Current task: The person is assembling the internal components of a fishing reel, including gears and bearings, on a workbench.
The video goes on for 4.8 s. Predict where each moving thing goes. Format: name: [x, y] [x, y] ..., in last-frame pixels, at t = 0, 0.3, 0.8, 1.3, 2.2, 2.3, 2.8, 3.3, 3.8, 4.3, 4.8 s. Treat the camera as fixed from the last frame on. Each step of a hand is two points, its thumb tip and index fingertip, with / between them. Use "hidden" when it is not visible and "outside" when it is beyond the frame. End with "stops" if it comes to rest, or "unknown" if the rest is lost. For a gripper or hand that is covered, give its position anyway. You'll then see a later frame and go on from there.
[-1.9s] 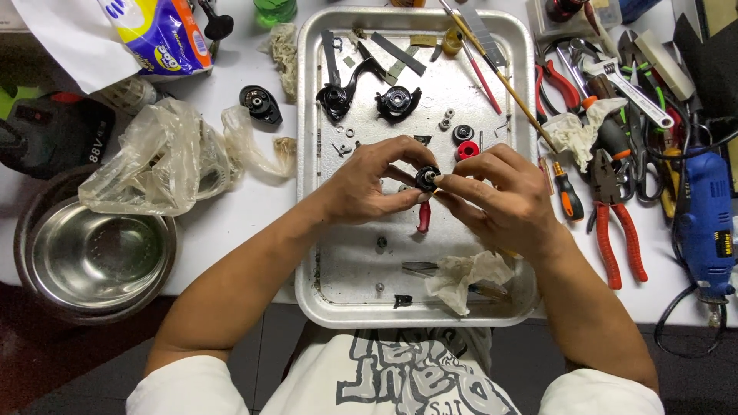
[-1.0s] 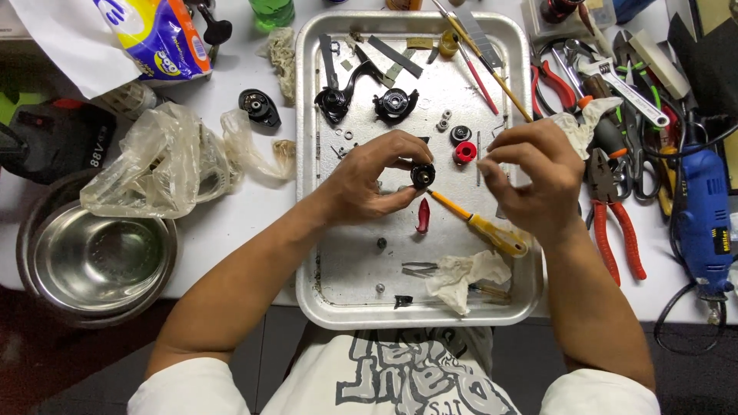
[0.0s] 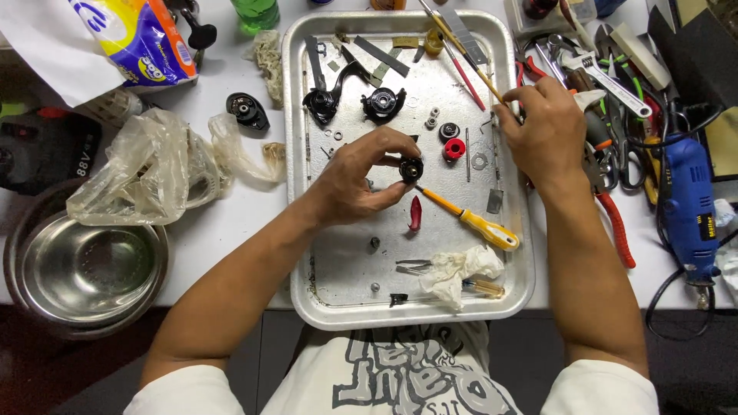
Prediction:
long wooden paintbrush: [477, 69] [498, 65] [588, 176] [568, 187] [568, 194] [576, 193] [569, 205] [563, 216] [564, 212] [557, 223] [587, 213]
right hand: [495, 106]/[509, 97] [529, 105]/[535, 106] [485, 174]/[477, 172] [462, 181]/[458, 176] [461, 179]/[457, 179] [469, 178]/[463, 175] [466, 188]/[460, 185] [455, 190]/[451, 188] [464, 188]/[460, 183] [455, 189]/[453, 186] [486, 188]/[479, 183]

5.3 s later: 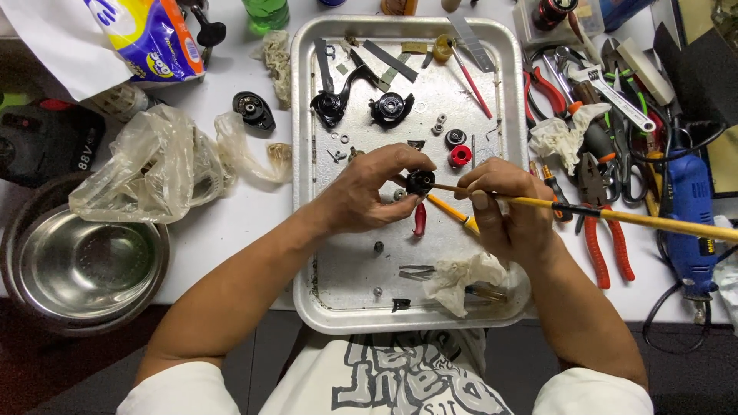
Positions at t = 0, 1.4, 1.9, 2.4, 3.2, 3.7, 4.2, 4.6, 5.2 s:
long wooden paintbrush: [582, 210] [582, 109] [612, 218] [604, 248] [618, 227] [598, 225] [610, 228] [661, 101] [547, 78]
left hand: [420, 196]/[436, 168] [422, 213]/[443, 165] [417, 210]/[450, 161] [418, 211]/[442, 171] [415, 209]/[438, 172] [417, 215]/[444, 177] [415, 213]/[436, 180] [407, 218]/[429, 184] [416, 201]/[416, 167]
right hand: [478, 194]/[472, 189] [491, 144]/[483, 149] [503, 206]/[490, 216] [496, 223]/[487, 215] [513, 210]/[504, 204] [487, 207]/[479, 203] [496, 209]/[487, 204] [565, 125]/[560, 136] [522, 137]/[545, 157]

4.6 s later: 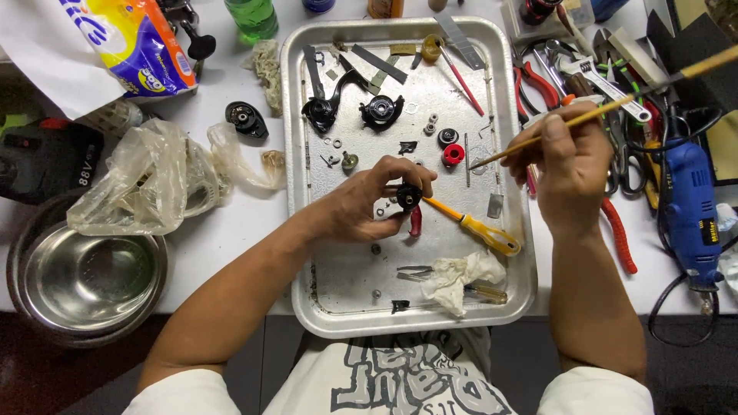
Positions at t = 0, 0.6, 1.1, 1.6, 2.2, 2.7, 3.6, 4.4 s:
small black reel housing: [408, 196] [403, 186] [398, 180] [378, 153] [365, 139] [367, 141] [403, 174] [403, 179]
long wooden paintbrush: [646, 91] [536, 73] [517, 65] [507, 91] stops
left hand: [400, 219]/[418, 185] [409, 202]/[406, 169] [406, 195]/[398, 166] [394, 169]/[374, 138] [387, 153]/[363, 126] [387, 157]/[363, 127] [409, 187]/[413, 157] [408, 195]/[417, 161]
right hand: [552, 120]/[547, 131] [513, 134]/[539, 152] [522, 134]/[548, 140] [522, 116]/[540, 119] [542, 359]/[518, 357] [408, 354]/[427, 347] [415, 174]/[409, 172] [409, 178]/[407, 183]

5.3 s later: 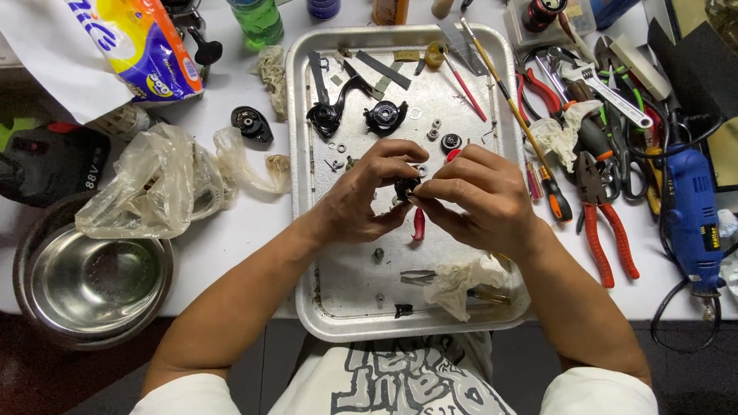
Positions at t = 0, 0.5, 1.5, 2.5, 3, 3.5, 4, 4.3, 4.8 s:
left hand: [413, 201]/[420, 173] [417, 197]/[414, 166] [417, 202]/[407, 177] [416, 205]/[406, 189] [418, 199]/[407, 185] stops
right hand: [414, 189]/[415, 195] [410, 191]/[417, 178] [418, 188]/[418, 182] [420, 185]/[411, 178] [426, 187]/[412, 179] [426, 184]/[411, 176] [427, 186]/[412, 178] stops

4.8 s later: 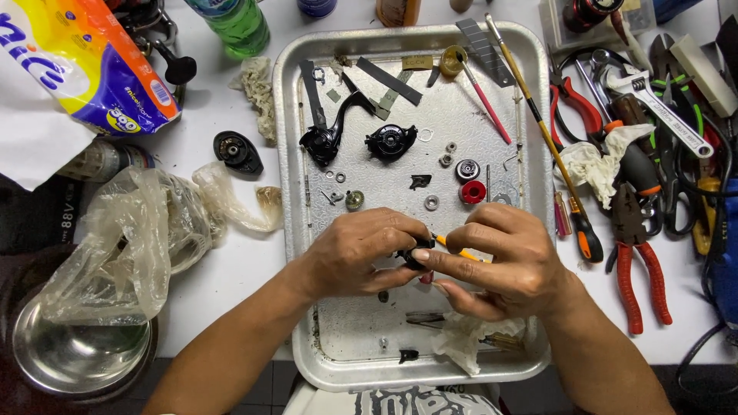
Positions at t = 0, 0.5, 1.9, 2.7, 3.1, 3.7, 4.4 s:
small black reel housing: [416, 255] [414, 256] [416, 245] [413, 242] [407, 233] [421, 254] [439, 129]
left hand: [426, 268]/[412, 253] [425, 268]/[412, 251] [420, 258]/[411, 238] [421, 253]/[413, 234] [415, 247]/[409, 222] [428, 270]/[430, 246] [450, 151]/[446, 110]
right hand: [439, 279]/[417, 259] [437, 290]/[415, 261] [438, 293]/[416, 260] [435, 287]/[409, 258] [436, 270]/[420, 226] [460, 217]/[459, 185] [474, 131]/[473, 96]

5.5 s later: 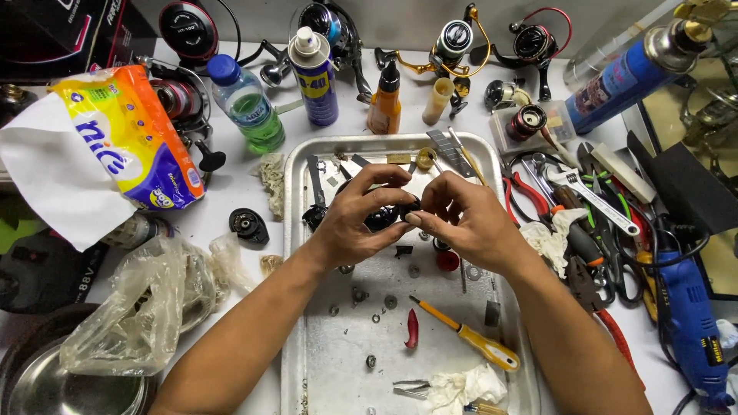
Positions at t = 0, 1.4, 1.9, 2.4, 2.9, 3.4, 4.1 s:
right hand: [411, 218]/[423, 210] [414, 222]/[421, 208] [424, 210]/[427, 205] [414, 218]/[424, 209] [423, 208]/[423, 203] [418, 213]/[421, 205] [425, 209]/[430, 199]

